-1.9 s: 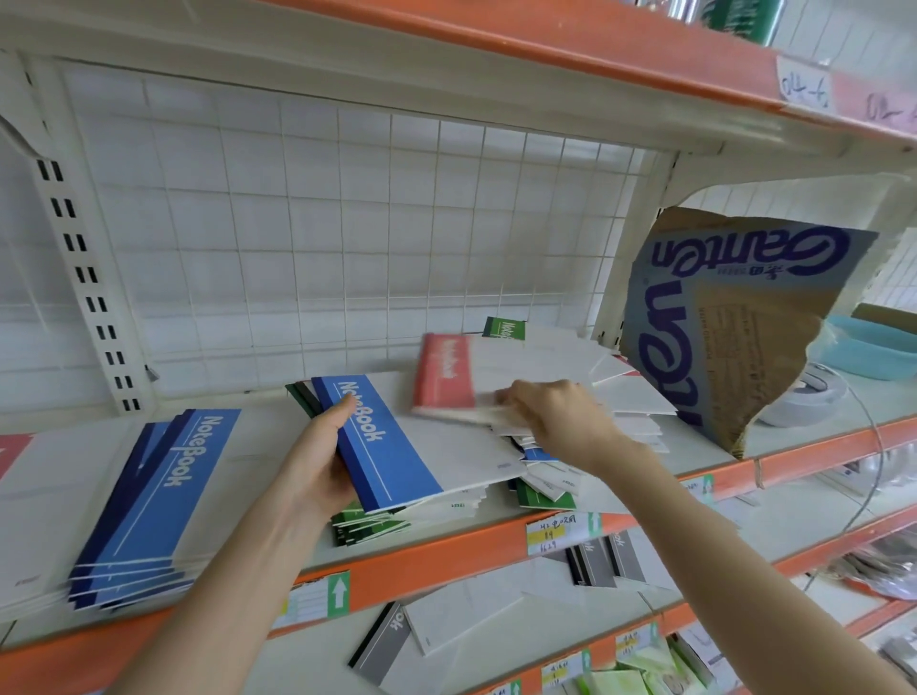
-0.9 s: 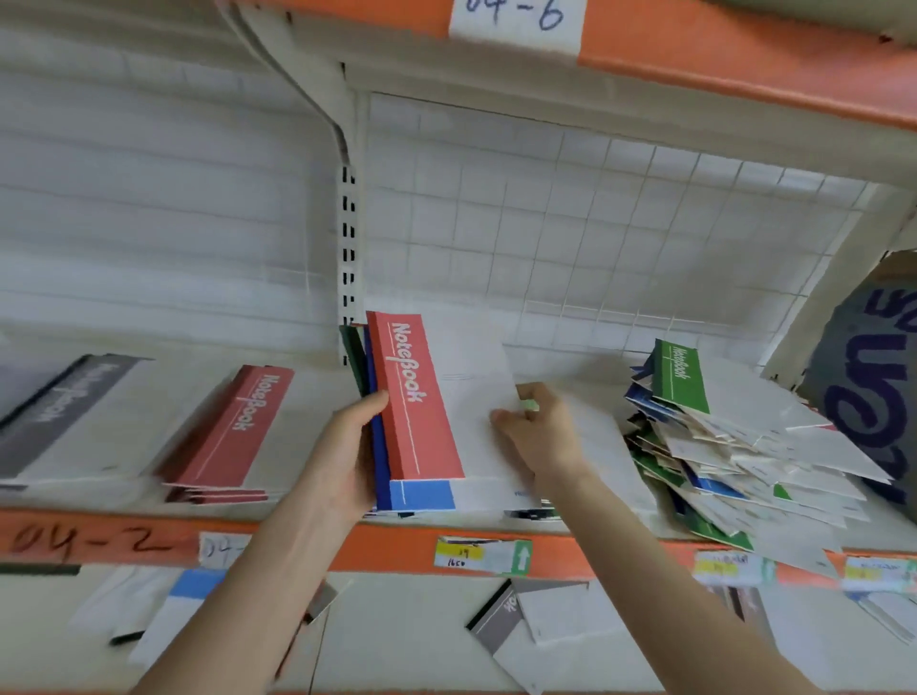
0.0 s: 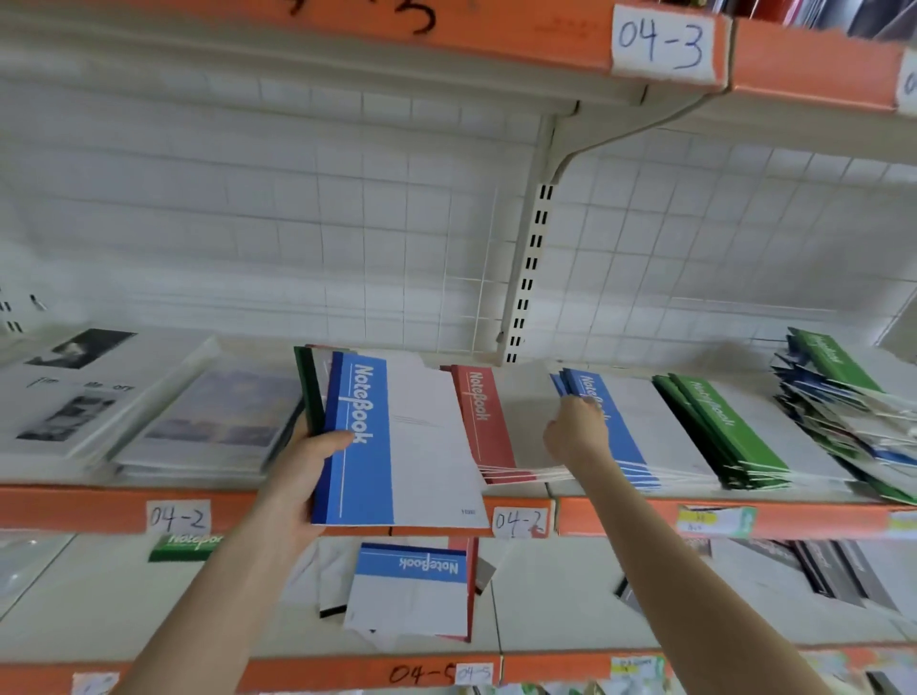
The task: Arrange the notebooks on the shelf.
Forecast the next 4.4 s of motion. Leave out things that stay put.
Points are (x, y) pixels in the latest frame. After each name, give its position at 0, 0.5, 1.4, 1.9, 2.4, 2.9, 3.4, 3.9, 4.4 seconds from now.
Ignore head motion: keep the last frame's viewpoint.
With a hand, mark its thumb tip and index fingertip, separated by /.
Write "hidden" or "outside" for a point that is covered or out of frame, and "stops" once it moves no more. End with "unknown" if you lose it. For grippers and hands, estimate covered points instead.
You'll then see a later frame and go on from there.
red-striped notebook: (509, 416) hidden hidden hidden hidden hidden hidden hidden (476, 421)
blue-striped notebook: (401, 440) (487, 427) (632, 424) stops
gray-striped notebook: hidden (390, 361) (517, 405) (466, 386) (421, 398) (432, 394) (380, 399) (373, 411) (351, 419)
green-striped notebook: (305, 377) (377, 367) (457, 356) (409, 336) (364, 338) (376, 331) (472, 400) (513, 406) (608, 415)
red-striped notebook: hidden hidden hidden hidden hidden (425, 298) (461, 335) (499, 331) (536, 352)
left hand: (362, 433)/(360, 420) (453, 423)/(428, 393) (521, 414)/(498, 369) (435, 404)/(435, 381) (350, 403)/(348, 397) (358, 406)/(361, 418) (341, 414)/(317, 392) (403, 414)/(386, 390) (572, 409)/(572, 402)
right hand: (564, 428)/(559, 427) (519, 413)/(531, 406) (633, 391)/(648, 382) (509, 381)/(502, 373) (462, 390)/(454, 379) (476, 389)/(467, 378) (507, 393)/(505, 390) (557, 402)/(548, 396) (632, 420)/(640, 434)

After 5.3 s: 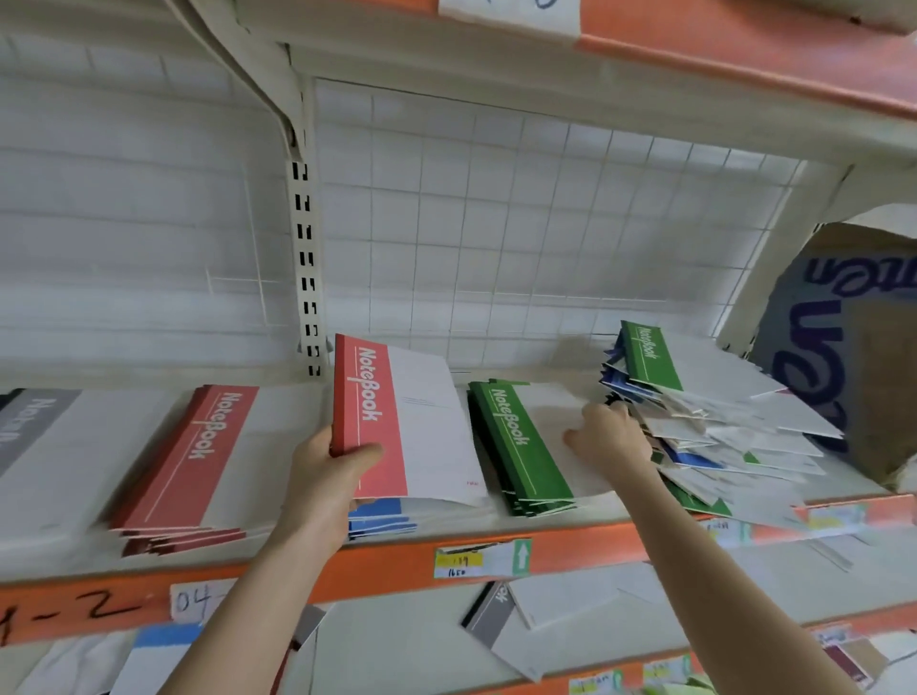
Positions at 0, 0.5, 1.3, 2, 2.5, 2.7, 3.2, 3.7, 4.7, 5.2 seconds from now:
green-striped notebook: (555, 437) (565, 455) (565, 455) (565, 455) (565, 455) (565, 455) (565, 455) (565, 455) hidden hidden
red-striped notebook: (408, 420) (256, 435) (244, 449) (278, 445) stops
green-striped notebook: (695, 361) (695, 361) (695, 361) (695, 361) (668, 362) (622, 359) (545, 388) (549, 415) (564, 498) hidden
gray-striped notebook: hidden hidden hidden hidden hidden (750, 359) (750, 359) (729, 365) (636, 435) (651, 494)
blue-striped notebook: hidden hidden hidden hidden hidden hidden (657, 346) (657, 346) (714, 370) (610, 427)
left hand: (381, 446)/(379, 423) (220, 465)/(210, 415) (275, 535)/(255, 527) (559, 429)/(526, 426) (585, 396)/(554, 394) (591, 355)/(574, 355) (577, 396)/(574, 382) (572, 414)/(570, 403) (568, 421)/(566, 416) (577, 413)/(580, 423)
right hand: (570, 431)/(585, 422) (437, 435)/(446, 415) (433, 477)/(446, 464) (657, 376)/(665, 361) (663, 367)/(655, 359) (657, 399)/(657, 391) (666, 365)/(652, 361) (694, 380)/(678, 365) (685, 379)/(692, 393) (686, 463)/(658, 465)

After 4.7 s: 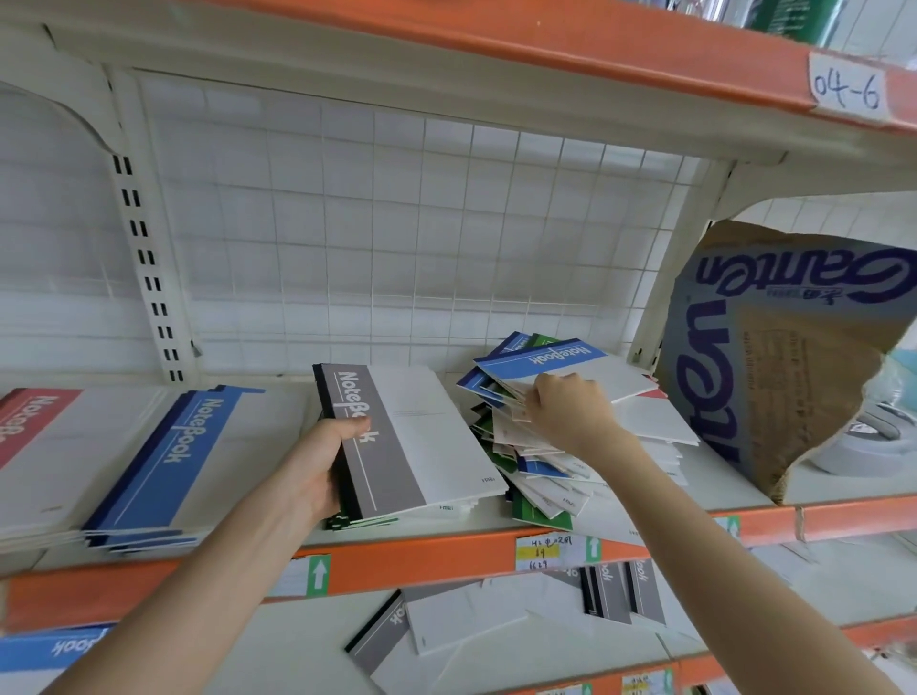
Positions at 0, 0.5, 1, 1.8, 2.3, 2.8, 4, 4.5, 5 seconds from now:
gray-striped notebook: (408, 437) (415, 502) (316, 405) hidden hidden hidden hidden hidden hidden
blue-striped notebook: (566, 371) (429, 431) (412, 446) (345, 500) (347, 505) (363, 504) (360, 527) (341, 522) (331, 511)
red-striped notebook: hidden (568, 383) (569, 376) (420, 448) (421, 451) hidden hidden hidden hidden
green-striped notebook: hidden (540, 345) (540, 345) (573, 376) (575, 382) (431, 452) (434, 553) (417, 546) (401, 524)
gray-striped notebook: hidden hidden hidden hidden hidden (575, 390) (446, 467) (435, 465) (408, 515)
blue-striped notebook: hidden (504, 363) (504, 363) (504, 363) (504, 363) (504, 363) (504, 363) (544, 374) (416, 442)
left hand: (378, 425)/(385, 419) (388, 415)/(400, 427) (380, 433)/(377, 429) (392, 433)/(385, 427) (389, 433)/(385, 427) (405, 439)/(412, 439) (406, 458)/(410, 454) (390, 448)/(395, 447) (368, 431)/(376, 442)
right hand: (530, 380)/(543, 396) (491, 469)/(475, 472) (541, 392)/(559, 408) (543, 385)/(549, 392) (543, 410)/(563, 416) (464, 500)/(447, 490) (538, 416)/(525, 397) (580, 395)/(572, 399) (496, 457)/(475, 452)

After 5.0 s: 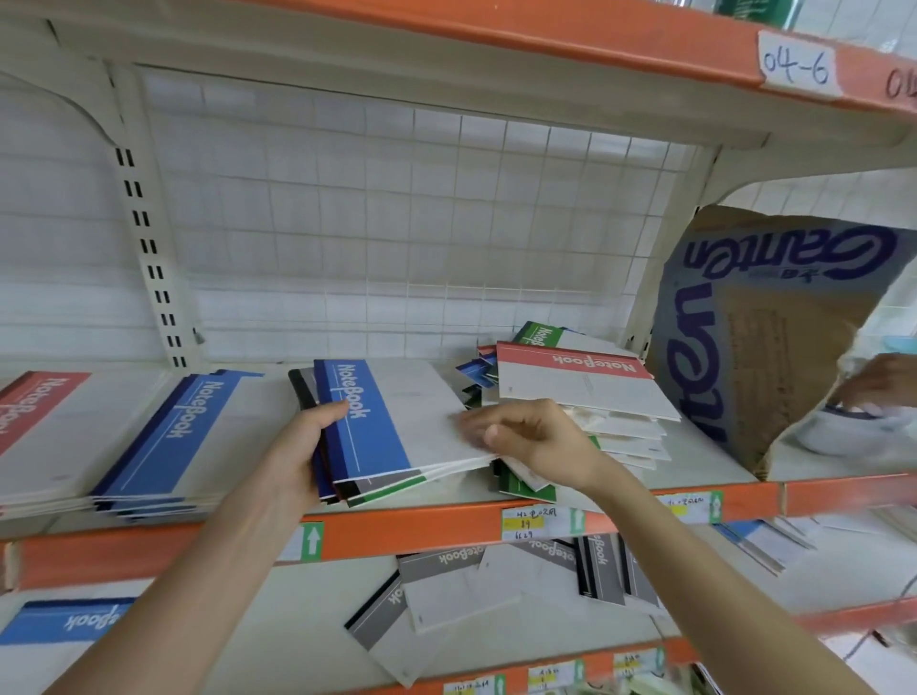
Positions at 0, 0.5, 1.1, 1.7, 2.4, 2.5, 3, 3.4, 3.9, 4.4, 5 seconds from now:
blue-striped notebook: (324, 480) (233, 508) outside outside outside outside outside outside outside outside outside
red-striped notebook: hidden hidden hidden hidden outside outside outside outside outside outside (65, 432)
green-striped notebook: (390, 492) (315, 528) (67, 547) outside outside outside outside outside outside outside (373, 423)
gray-striped notebook: (394, 480) (319, 512) (89, 443) outside outside outside outside outside outside stops
blue-striped notebook: (404, 416) (347, 415) (325, 428) (238, 425) (270, 419) stops
left hand: (358, 405)/(367, 416) (280, 405)/(289, 414) (33, 443)/(47, 429) outside outside outside outside outside outside outside (21, 437)/(36, 397)
right hand: (481, 429)/(461, 425) (379, 409)/(377, 409) (338, 415)/(351, 411) (162, 417)/(176, 443) (69, 427)/(70, 423) (57, 425)/(75, 405) outside outside outside outside (402, 447)/(408, 435)

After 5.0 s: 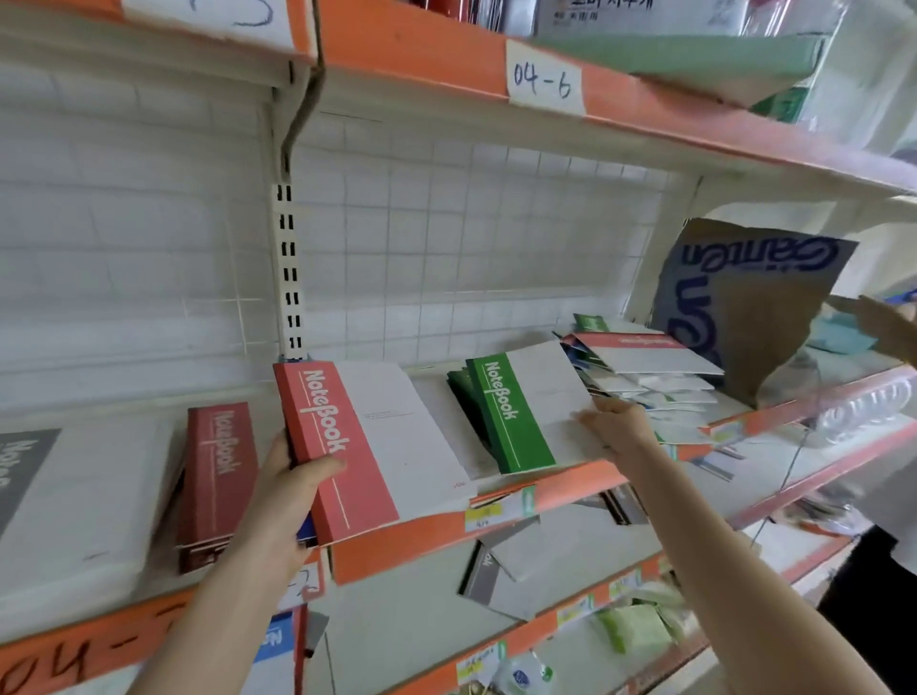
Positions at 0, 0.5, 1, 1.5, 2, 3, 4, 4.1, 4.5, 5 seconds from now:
green-striped notebook: hidden hidden hidden hidden hidden hidden outside outside outside (7, 519)
gray-striped notebook: hidden hidden hidden hidden outside (285, 444) (160, 466) (145, 470) (63, 504) hidden
blue-striped notebook: (307, 530) (319, 547) (307, 567) (156, 523) (63, 515) (432, 417) (425, 433) stops
red-striped notebook: (377, 444) (380, 457) (351, 464) (333, 436) (280, 455) hidden (299, 455) stops
left hand: (349, 453)/(334, 421) (360, 473)/(336, 434) (344, 485)/(305, 450) (105, 557)/(86, 510) outside (260, 463)/(240, 417) outside outside outside outside
right hand: (580, 419)/(574, 410) (569, 412)/(563, 386) (404, 458)/(413, 445) (380, 426)/(373, 411) (310, 444)/(330, 451) (474, 417)/(479, 418) (204, 449)/(220, 422) (192, 447)/(208, 420) (114, 483)/(139, 473) (316, 440)/(335, 424)

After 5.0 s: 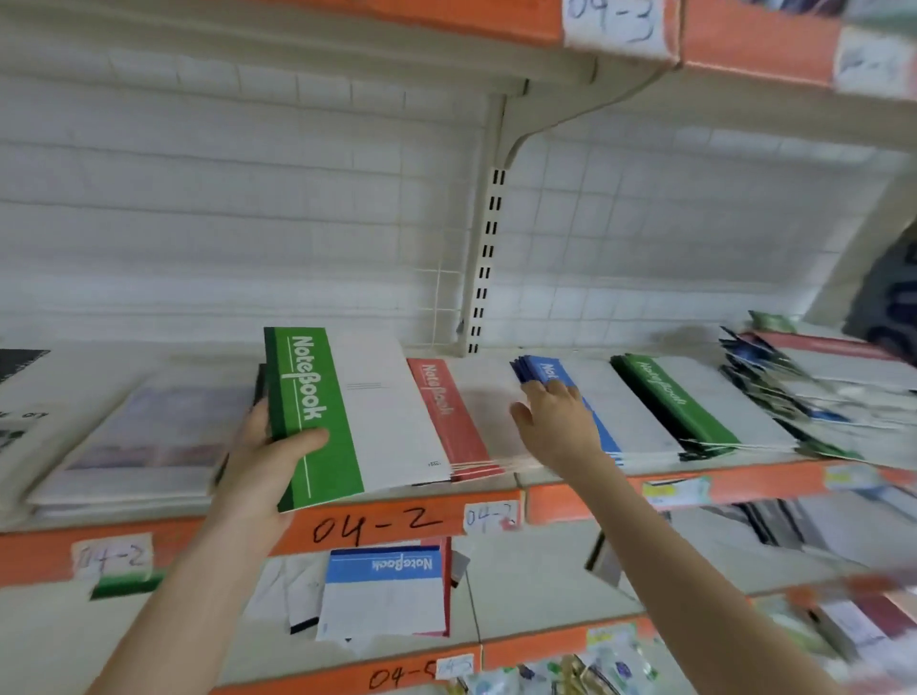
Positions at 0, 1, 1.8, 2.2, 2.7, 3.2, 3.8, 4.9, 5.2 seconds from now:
green-striped notebook: (354, 416) (750, 403) (758, 434) stops
red-striped notebook: (845, 360) (845, 360) (845, 360) (829, 359) (706, 381) (708, 378) (695, 383) (714, 440) (713, 439)
green-striped notebook: (785, 324) (785, 324) (785, 324) (785, 324) (785, 324) (794, 344) (815, 346) (679, 379) (683, 375)
left hand: (331, 432)/(316, 387) (734, 418)/(715, 373) (780, 415)/(744, 375) (766, 397)/(731, 366) (707, 348)/(734, 368) (729, 379)/(734, 371) (730, 386)/(716, 368) (702, 354)/(715, 364) (703, 354)/(713, 363)
right hand: (518, 398)/(527, 387) (822, 408)/(817, 401) (811, 375)/(807, 367) (838, 371)/(825, 363) (838, 408)/(808, 394) (813, 360)/(805, 356) (852, 356)/(840, 354) (811, 361)/(803, 369) (805, 351)/(811, 364)

